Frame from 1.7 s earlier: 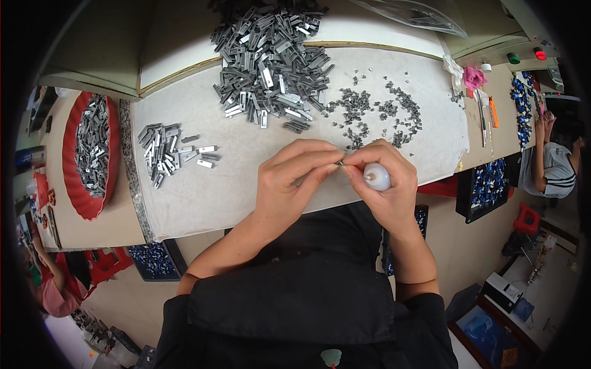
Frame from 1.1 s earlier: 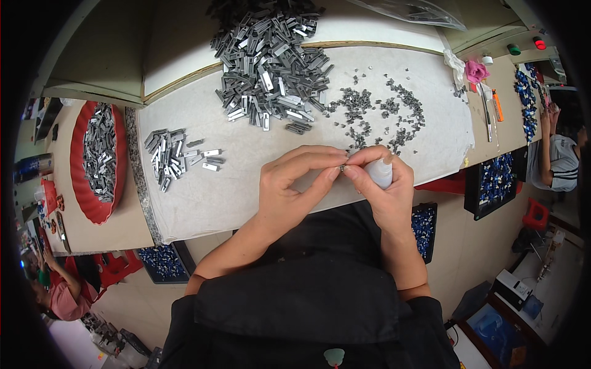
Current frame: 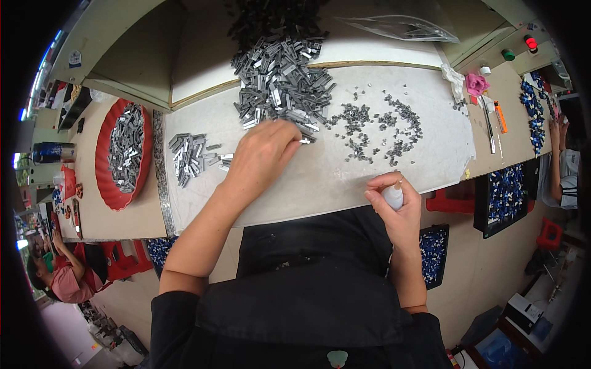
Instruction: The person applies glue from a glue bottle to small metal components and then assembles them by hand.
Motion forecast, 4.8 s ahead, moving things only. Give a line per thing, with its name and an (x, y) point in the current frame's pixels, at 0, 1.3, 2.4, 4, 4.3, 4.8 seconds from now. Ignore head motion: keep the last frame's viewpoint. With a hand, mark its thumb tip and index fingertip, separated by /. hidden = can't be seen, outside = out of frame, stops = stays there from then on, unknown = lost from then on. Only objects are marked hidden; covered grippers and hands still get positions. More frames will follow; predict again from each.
translucent glue bottle: (393, 196) (379, 175) (426, 187) (400, 215) (421, 211) (443, 151)
flat rectangular metal piece: hidden (326, 161) (346, 161) (350, 172) stops
left hand: (296, 147)/(297, 139) (320, 156)/(321, 148) (338, 165)/(340, 152) (345, 180)/(351, 167) stops
right hand: (369, 195)/(372, 188) (362, 179)/(375, 160) (412, 193)/(429, 177) (372, 224)/(409, 205) (390, 218)/(429, 202) (429, 152)/(437, 146)

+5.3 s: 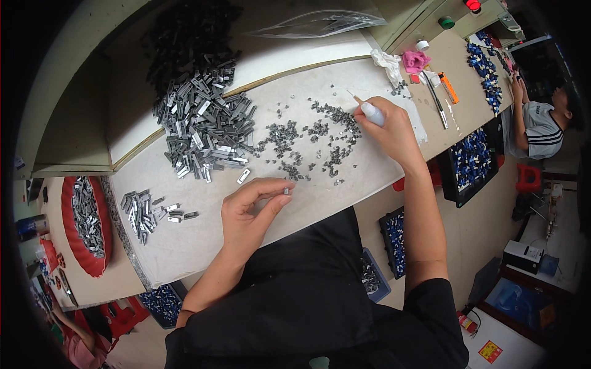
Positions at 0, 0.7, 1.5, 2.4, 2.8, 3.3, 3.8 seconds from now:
translucent glue bottle: (372, 113) (348, 90) (326, 92) (368, 185) (360, 194) (356, 193) (355, 194)
flat rectangular metal piece: (286, 191) (284, 189) (285, 185) (318, 177) (319, 188) stops
left hand: (282, 198)/(286, 185) (281, 197)/(284, 184) (283, 194)/(284, 181) (314, 181)/(316, 170) (315, 194)/(320, 181) (316, 192)/(321, 181) (315, 189)/(321, 181)
right hand: (360, 117)/(363, 112) (339, 96)/(342, 91) (323, 100)/(325, 91) (344, 181)/(348, 176) (332, 192)/(337, 187) (332, 188)/(337, 181) (330, 192)/(335, 182)

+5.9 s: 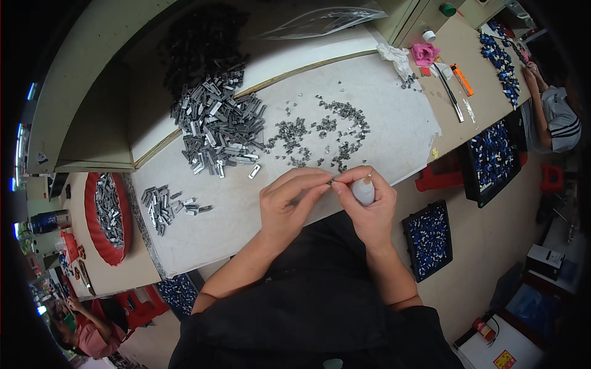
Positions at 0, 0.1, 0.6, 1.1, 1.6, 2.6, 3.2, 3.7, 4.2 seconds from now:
translucent glue bottle: (364, 190) (365, 190) (350, 181) (331, 176) (356, 180) (360, 186) (365, 188) (367, 194) (344, 209)
flat rectangular metal piece: (329, 183) (329, 182) (324, 174) (325, 174) (325, 174) (326, 184) (329, 183) (329, 187) (288, 208)
left hand: (322, 186)/(326, 177) (322, 185)/(326, 177) (316, 181)/(320, 173) (299, 172)/(298, 166) (317, 176)/(320, 167) (320, 187)/(327, 177) (323, 187)/(325, 179) (324, 189)/(326, 185) (280, 212)/(277, 208)
right hand: (337, 184)/(342, 179) (338, 182)/(342, 177) (333, 176)/(337, 172) (317, 172)/(319, 166) (333, 175)/(338, 174) (333, 185)/(336, 185) (336, 185)/(336, 180) (336, 189)/(336, 186) (322, 209)/(322, 204)

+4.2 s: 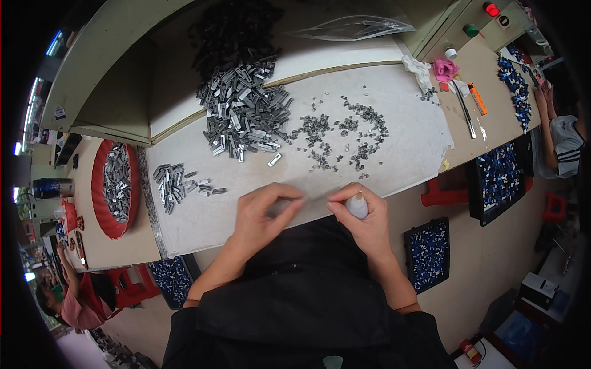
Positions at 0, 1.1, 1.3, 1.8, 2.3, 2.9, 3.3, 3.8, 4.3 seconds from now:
translucent glue bottle: (356, 206) (370, 199) (375, 202) (367, 196) (515, 296) (449, 217) (406, 203) (392, 196) (406, 199)
flat rectangular metal piece: (274, 160) (334, 192) (343, 202) (330, 178) (291, 167) (310, 174) (316, 172) (315, 176) (332, 174)
left hand: (294, 203)/(292, 199) (324, 195)/(325, 187) (338, 203)/(338, 194) (331, 180)/(332, 168) (302, 169)/(303, 157) (316, 177)/(317, 166) (319, 177)/(320, 165) (320, 183)/(321, 169) (331, 181)/(334, 166)
right hand: (335, 204)/(335, 200) (346, 197)/(347, 187) (349, 202)/(349, 196) (346, 189)/(349, 185) (519, 280)/(522, 279) (440, 203)/(443, 202) (390, 192)/(391, 189) (383, 200)/(390, 185) (390, 206)/(405, 188)

